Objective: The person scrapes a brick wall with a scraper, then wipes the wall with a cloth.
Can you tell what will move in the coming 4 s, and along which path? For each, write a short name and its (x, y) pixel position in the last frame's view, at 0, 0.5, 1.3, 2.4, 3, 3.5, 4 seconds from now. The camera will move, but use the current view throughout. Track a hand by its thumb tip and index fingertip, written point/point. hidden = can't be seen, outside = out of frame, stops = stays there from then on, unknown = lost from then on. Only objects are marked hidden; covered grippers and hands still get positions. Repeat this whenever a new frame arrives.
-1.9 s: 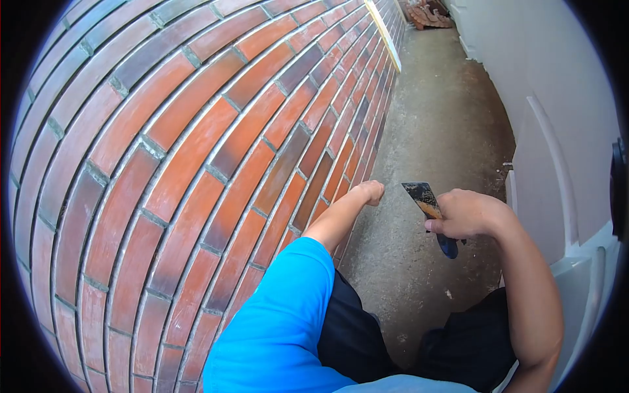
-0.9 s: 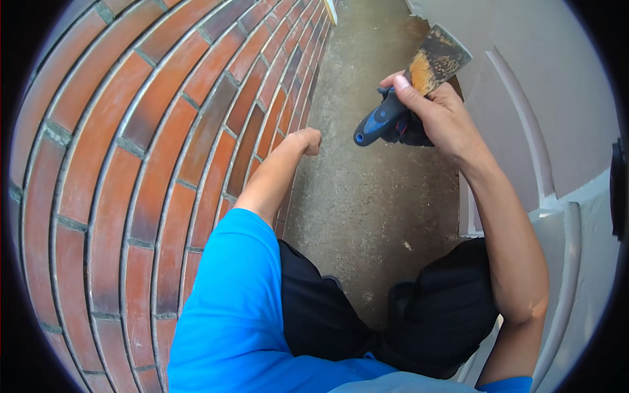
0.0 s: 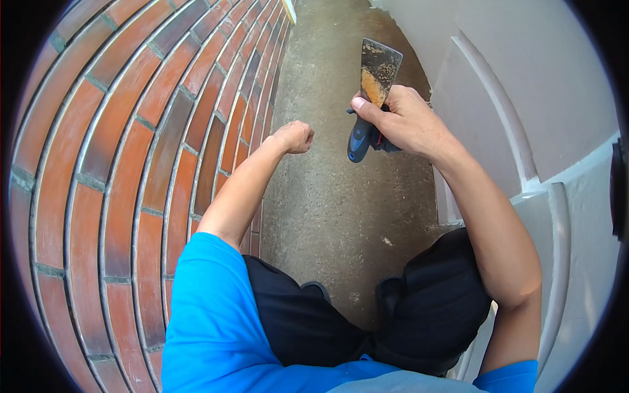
rusty scraper with blue-black handle: (371, 100) (403, 80) (398, 85) (391, 91) (387, 93) (375, 118) (362, 146)
dark grey cloth: (384, 139) (407, 123) (404, 129) (396, 132) (397, 133) (398, 134) (397, 144)
left hand: (303, 143)/(307, 141) (387, 64)/(398, 80) (285, 156)/(281, 153) (289, 152)/(287, 149) (287, 152)/(286, 150) (291, 151)/(284, 151) (282, 151)/(280, 150)
right hand: (356, 100)/(371, 128) (391, 75)/(399, 104) (386, 83)/(397, 114) (376, 85)/(386, 115) (373, 88)/(382, 113) (371, 88)/(370, 99) (368, 89)/(370, 105)

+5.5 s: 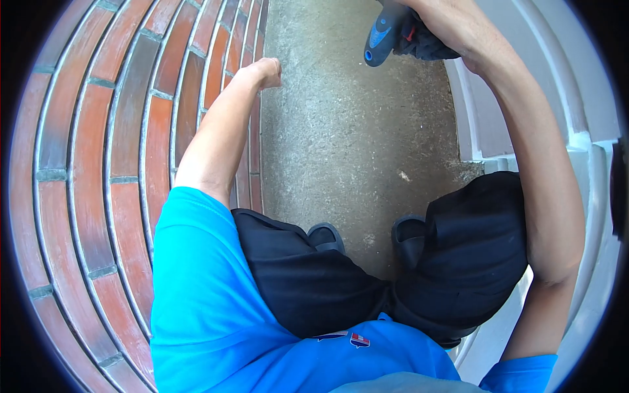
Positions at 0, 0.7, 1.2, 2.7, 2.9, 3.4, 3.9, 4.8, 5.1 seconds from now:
rusty scraper with blue-black handle: (389, 20) (393, 14) outside stops
right hand: outside/(389, 5) outside/(390, 15) outside/(392, 7) outside/(403, 26) stops

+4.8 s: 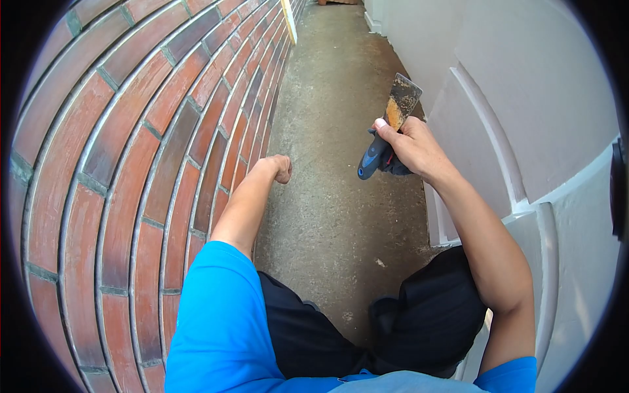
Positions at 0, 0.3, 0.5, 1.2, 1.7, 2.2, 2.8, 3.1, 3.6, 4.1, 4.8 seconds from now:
rusty scraper with blue-black handle: (390, 125) (389, 125) (390, 125) (391, 124) (390, 124) (390, 126) (389, 125) (389, 125) (389, 125) (393, 130) (320, 111)
dark grey cloth: (395, 163) (395, 162) (395, 162) (395, 162) (394, 163) (394, 162) (393, 162) (394, 162) (394, 162) (403, 158) (353, 128)
left hand: (279, 179)/(284, 179) (277, 181)/(282, 179) (276, 181)/(282, 179) (280, 176)/(285, 175) (279, 178)/(283, 178) (278, 178)/(283, 176) (277, 172)/(280, 174) (276, 171)/(281, 168) (299, 167)/(302, 166) (379, 160)/(391, 154) (327, 130)/(323, 133)
right hand: (377, 122)/(388, 149) (378, 121)/(387, 149) (377, 121)/(387, 149) (378, 120)/(387, 148) (377, 121)/(385, 147) (377, 121)/(384, 145) (375, 119)/(382, 147) (375, 119)/(382, 145) (375, 119)/(381, 145) (386, 118)/(388, 138) (343, 104)/(348, 101)

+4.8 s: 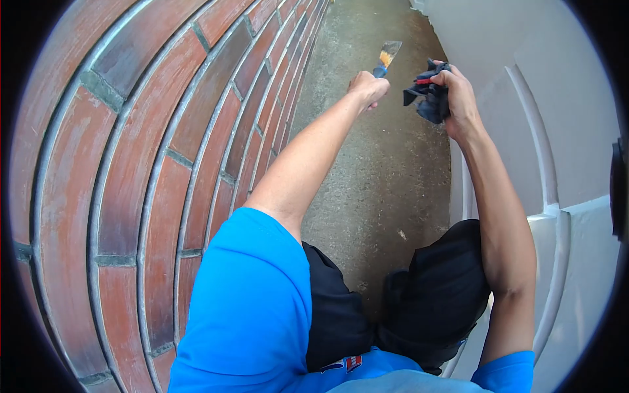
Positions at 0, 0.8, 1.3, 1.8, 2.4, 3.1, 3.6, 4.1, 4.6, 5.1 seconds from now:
rusty scraper with blue-black handle: (380, 69) hidden hidden hidden (339, 125) (337, 131) (335, 135) (334, 133) (335, 131) hidden
dark grey cloth: (430, 93) (314, 40) (276, 60) (285, 41) (300, 19) (272, 19) (269, 7) outside outside (297, 10)
left hand: (386, 89)/(377, 91) (390, 110)/(390, 105) (369, 113)/(364, 98) (364, 134)/(355, 117) (340, 129)/(331, 126) (335, 134)/(330, 133) (333, 136)/(326, 132) (332, 140)/(323, 135) (332, 138)/(323, 132) (337, 137)/(332, 132)
right hand: (430, 68)/(428, 67) (303, 23)/(310, 20) (273, 65)/(275, 57) (280, 50)/(280, 45) (293, 25)/(293, 17) (268, 26)/(271, 19) (266, 16)/(271, 4) (268, 12)/(267, 5) outside (278, 4)/(278, 6)

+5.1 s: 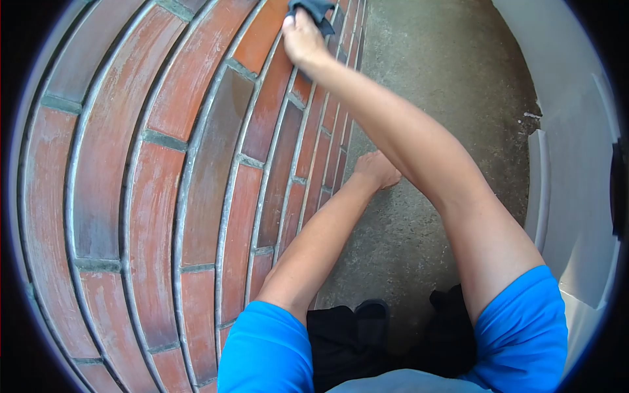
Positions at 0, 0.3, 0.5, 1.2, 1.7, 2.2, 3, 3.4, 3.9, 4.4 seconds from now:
rusty scraper with blue-black handle: hidden hidden hidden hidden (391, 194) (400, 188) (417, 250) (420, 239) (422, 242) (415, 238)
dark grey cloth: (314, 13) (305, 43) (307, 36) (261, 40) (294, 82) (315, 60) (285, 216) (281, 169) (252, 166) (217, 144)
left hand: (397, 168)/(393, 159) (403, 169)/(397, 151) (407, 165)/(400, 150) (393, 176)/(386, 160) (380, 208)/(378, 190) (391, 199)/(384, 188) (400, 255)/(400, 245) (406, 242)/(402, 236) (421, 239)/(425, 230) (396, 240)/(396, 230)
right hand: (285, 14)/(290, 13) (282, 72)/(287, 69) (280, 52)/(288, 56) (231, 83)/(240, 82) (247, 131)/(263, 117) (278, 61)/(292, 69) (232, 235)/(273, 239) (227, 215)/(257, 172) (205, 224)/(246, 216) (179, 222)/(226, 203)

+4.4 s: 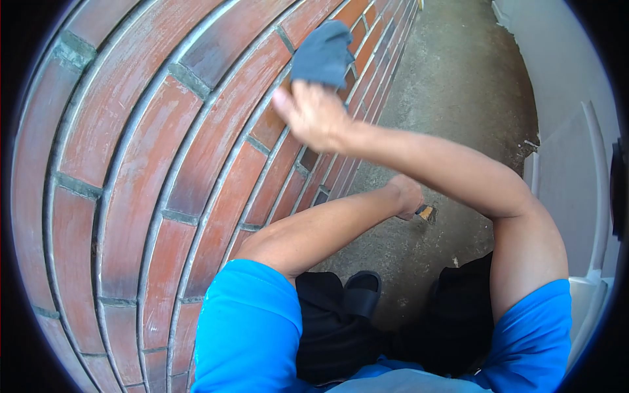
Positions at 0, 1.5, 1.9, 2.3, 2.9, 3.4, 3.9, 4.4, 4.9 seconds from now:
rusty scraper with blue-black handle: (421, 210) (420, 230) (417, 232) (421, 243) (416, 220) (418, 245) (420, 262) (422, 261) (423, 251)
dark grey cloth: (322, 57) (304, 143) (359, 105) (349, 137) (381, 75) (336, 169) (320, 194) (337, 134) (331, 149)
left hand: (404, 208)/(405, 201) (402, 228)/(400, 226) (400, 230)/(398, 228) (403, 239)/(402, 237) (398, 221)/(397, 218) (400, 243)/(400, 240) (402, 258)/(401, 253) (404, 255)/(404, 250) (406, 248)/(406, 243)
right hand: (270, 95)/(297, 109) (316, 172)/(308, 155) (327, 100)/(342, 103) (320, 134)/(331, 143) (374, 44)/(368, 57) (298, 153)/(323, 157) (294, 174)/(294, 171) (301, 122)/(326, 128) (318, 81)/(325, 104)

